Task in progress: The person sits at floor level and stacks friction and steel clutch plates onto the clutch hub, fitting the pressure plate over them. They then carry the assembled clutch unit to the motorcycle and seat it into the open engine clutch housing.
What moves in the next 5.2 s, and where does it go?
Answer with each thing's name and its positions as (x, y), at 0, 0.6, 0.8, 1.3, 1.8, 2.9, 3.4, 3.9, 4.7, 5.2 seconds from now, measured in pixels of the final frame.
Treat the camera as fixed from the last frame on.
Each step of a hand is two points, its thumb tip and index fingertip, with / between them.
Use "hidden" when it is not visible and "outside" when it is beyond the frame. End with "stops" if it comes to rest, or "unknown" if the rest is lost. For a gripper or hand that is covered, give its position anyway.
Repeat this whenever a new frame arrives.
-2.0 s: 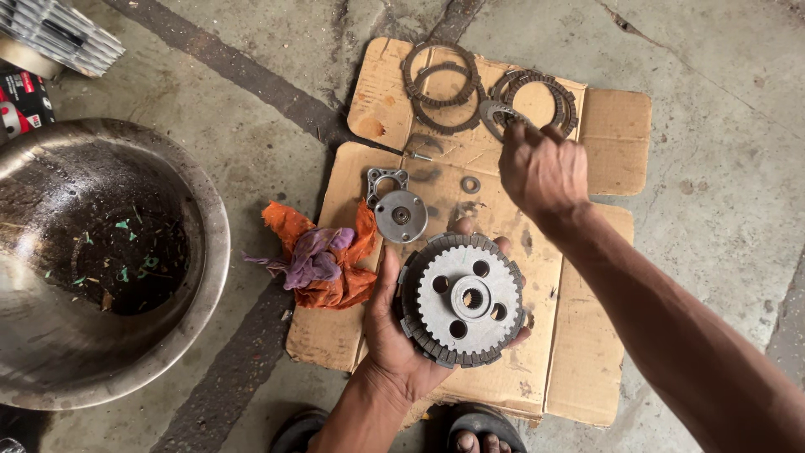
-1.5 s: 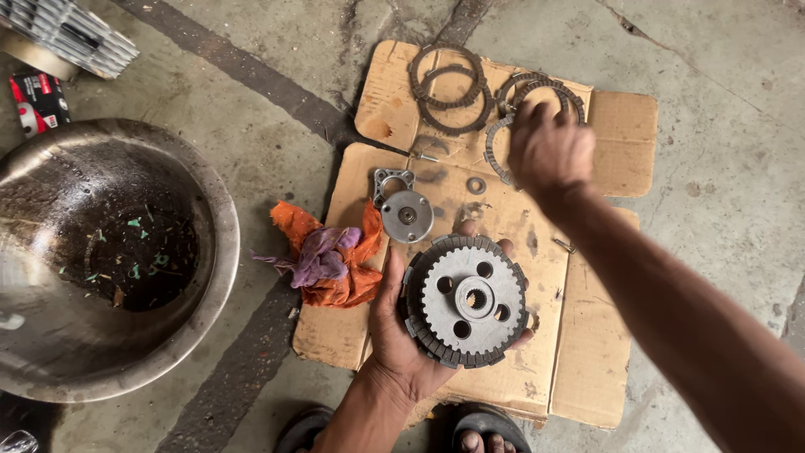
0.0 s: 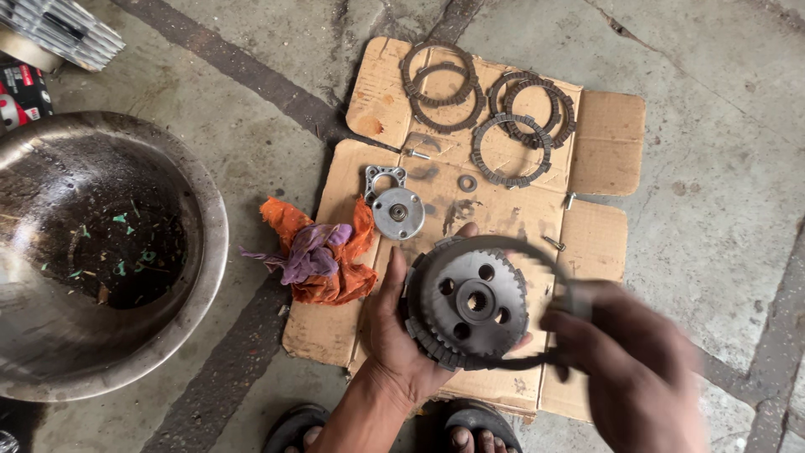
smooth steel clutch plate: (493, 302) (468, 300) (473, 306) (480, 307) (478, 307) (488, 299) (479, 306) (480, 312) (480, 305) (452, 301)
left hand: (385, 250)/(477, 232) (384, 243)/(477, 225) (389, 252)/(479, 232) (395, 250)/(485, 236) (395, 248)/(482, 230) (398, 252)/(476, 234) (395, 253)/(480, 235) (404, 261)/(477, 242) (406, 253)/(483, 235) (384, 254)/(454, 233)
right hand: (560, 316)/(548, 298) (496, 390)/(502, 353) (472, 397)/(509, 277) (464, 380)/(517, 259) (459, 379)/(512, 259) (460, 358)/(536, 258) (459, 379)/(517, 260) (473, 388)/(504, 263) (490, 353)/(549, 250) (508, 164)/(507, 172)

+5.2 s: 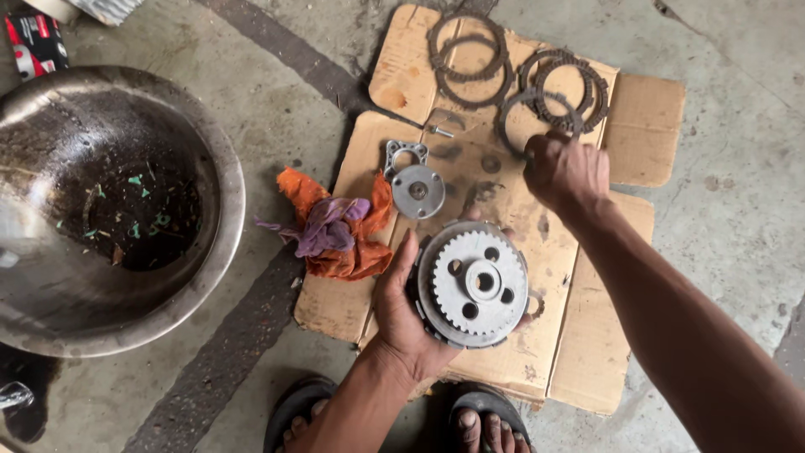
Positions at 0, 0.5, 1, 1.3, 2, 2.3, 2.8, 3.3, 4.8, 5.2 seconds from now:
toothed clutch hub with plate stack: (477, 283) (493, 291) (490, 299) (495, 296) (498, 296) (496, 294) (502, 294) (509, 310) (472, 360) (463, 367)
smooth steel clutch plate: (473, 284) (489, 292) (485, 299) (490, 297) (493, 297) (493, 295) hidden hidden hidden hidden
grey tabbed friction plate: (540, 125) (546, 303) (506, 307) (510, 305) (517, 306) (676, 259) (504, 297) (506, 311) (470, 359) (458, 367)
left hand: (406, 232)/(478, 214) (420, 236)/(499, 223) (417, 241)/(498, 232) (413, 235)/(506, 228) (406, 230)/(511, 224) (405, 232)/(506, 221) (409, 232)/(515, 220) (429, 240)/(527, 234) (404, 314)/(475, 282) (406, 320)/(473, 316)
right hand: (534, 147)/(532, 156) (606, 284)/(582, 289) (580, 303)/(558, 309) (595, 305)/(561, 310) (612, 318)/(578, 308) (626, 353)/(639, 337) (520, 383)/(514, 352) (507, 375)/(559, 260) (481, 362)/(508, 300) (445, 318)/(466, 291)

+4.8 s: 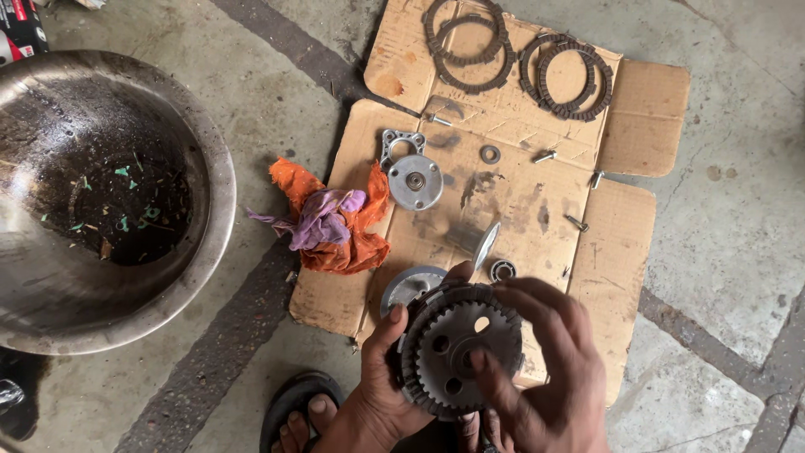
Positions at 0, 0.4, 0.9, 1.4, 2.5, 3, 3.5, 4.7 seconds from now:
toothed clutch hub with plate stack: (463, 352) (455, 359) (446, 352) (342, 286) (391, 308) (405, 315) hidden hidden
grey tabbed friction plate: (460, 352) (450, 359) (442, 352) (340, 287) (390, 308) (403, 317) hidden hidden
silver pressure plate with four posts: (420, 303) (420, 303) (420, 303) (422, 314) (522, 386) (525, 357) (551, 342) (643, 331)
left hand: (393, 306)/(467, 273) (397, 312)/(465, 307) (383, 301)/(455, 288) (242, 263)/(327, 204) (306, 268)/(386, 229) (325, 271)/(404, 235) unknown
right hand: (472, 355)/(500, 291) (435, 310)/(458, 282) (473, 288)/(476, 279) (441, 318)/(452, 265) (605, 340)/(528, 328) (607, 328)/(525, 294) (621, 326)/(555, 285) (757, 344)/(650, 266)

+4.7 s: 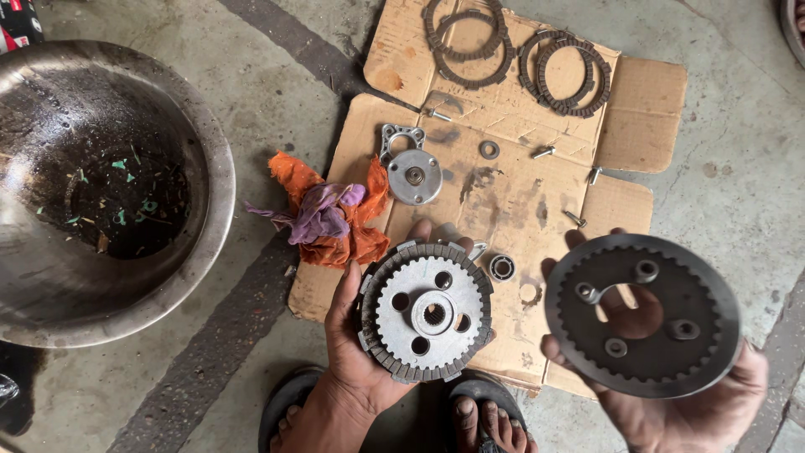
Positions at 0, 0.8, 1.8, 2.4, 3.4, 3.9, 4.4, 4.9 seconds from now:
toothed clutch hub with plate stack: hidden (434, 315) (454, 326) (483, 328) (493, 327) (498, 331) (494, 332) (490, 325)
grey tabbed friction plate: hidden (431, 316) (451, 327) (479, 331) hidden hidden hidden hidden
silver pressure plate with four posts: (642, 315) (615, 333) (574, 251) (520, 277) (510, 322) (516, 328) (510, 328) (501, 322)
right hand: (752, 325)/(648, 251) (709, 321)/(607, 256) (685, 264)/(579, 223) (577, 345)/(527, 276) (521, 413)/(544, 277) (505, 424)/(524, 266) (495, 418)/(514, 256) (484, 410)/(532, 251)

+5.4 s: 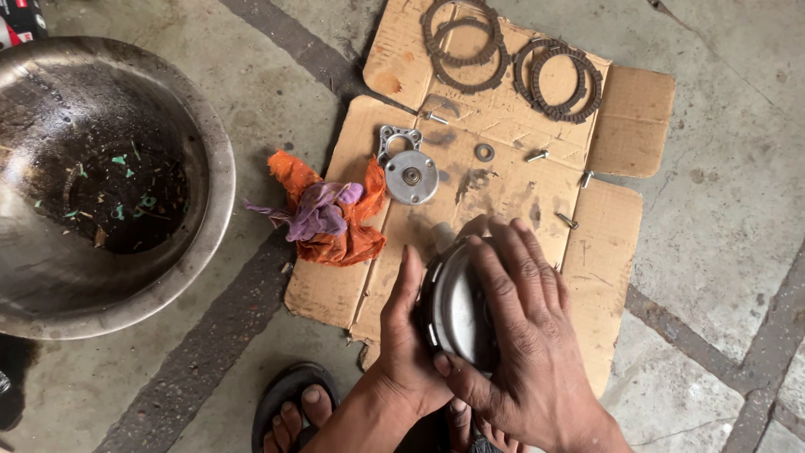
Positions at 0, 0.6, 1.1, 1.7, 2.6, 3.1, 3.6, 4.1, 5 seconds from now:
toothed clutch hub with plate stack: (468, 306) (316, 302) (331, 290) (405, 228) (382, 240) (446, 260) (471, 303) (526, 367) (526, 378)
silver pressure plate with four posts: (481, 305) (318, 298) (335, 286) (410, 214) (387, 226) (449, 242) hidden hidden hidden
orange and purple rag: (326, 210) (301, 198) (420, 177) (389, 350) (416, 328) (412, 270) stops
left hand: (399, 251)/(490, 243) (222, 269)/(313, 230) (238, 247)/(333, 209) (338, 191)/(401, 167) (318, 215)/(371, 196) (375, 217)/(438, 222) (421, 271)/(433, 263) (495, 364)/(499, 308) (491, 382)/(499, 335)
right hand: (444, 359)/(482, 244) (339, 239)/(332, 198) (446, 166)/(429, 142) (389, 370)/(373, 331) (425, 354)/(426, 297) (469, 295)/(479, 230) (535, 280)/(521, 264) (579, 318)/(521, 311) (572, 346)/(535, 293)

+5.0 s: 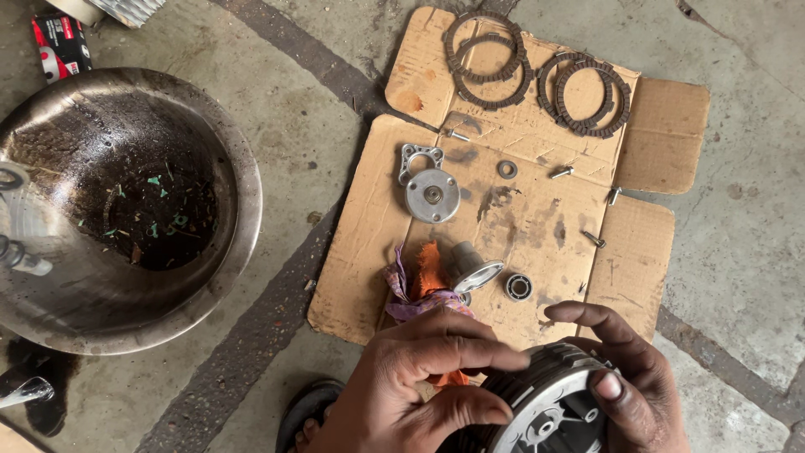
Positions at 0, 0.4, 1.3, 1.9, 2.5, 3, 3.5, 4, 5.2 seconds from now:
toothed clutch hub with plate stack: (551, 413) (556, 426) (514, 397) (558, 411) (561, 419) (551, 422) (541, 429) (549, 438) (532, 407)
left hand: (514, 420)/(522, 370) (512, 425)/(535, 378) (487, 388)/(486, 350) (512, 423)/(529, 374) (514, 447)/(522, 404) (507, 412)/(499, 393) (505, 413)/(469, 398) (508, 444)/(522, 402) (474, 427)/(478, 382)
right hand: (599, 378)/(559, 316) (582, 403)/(552, 315) (560, 374)/(539, 309) (598, 396)/(551, 361) (599, 401)/(551, 360) (580, 401)/(560, 358) (560, 419)/(549, 371) (564, 446)/(538, 402) (599, 394)/(567, 352)

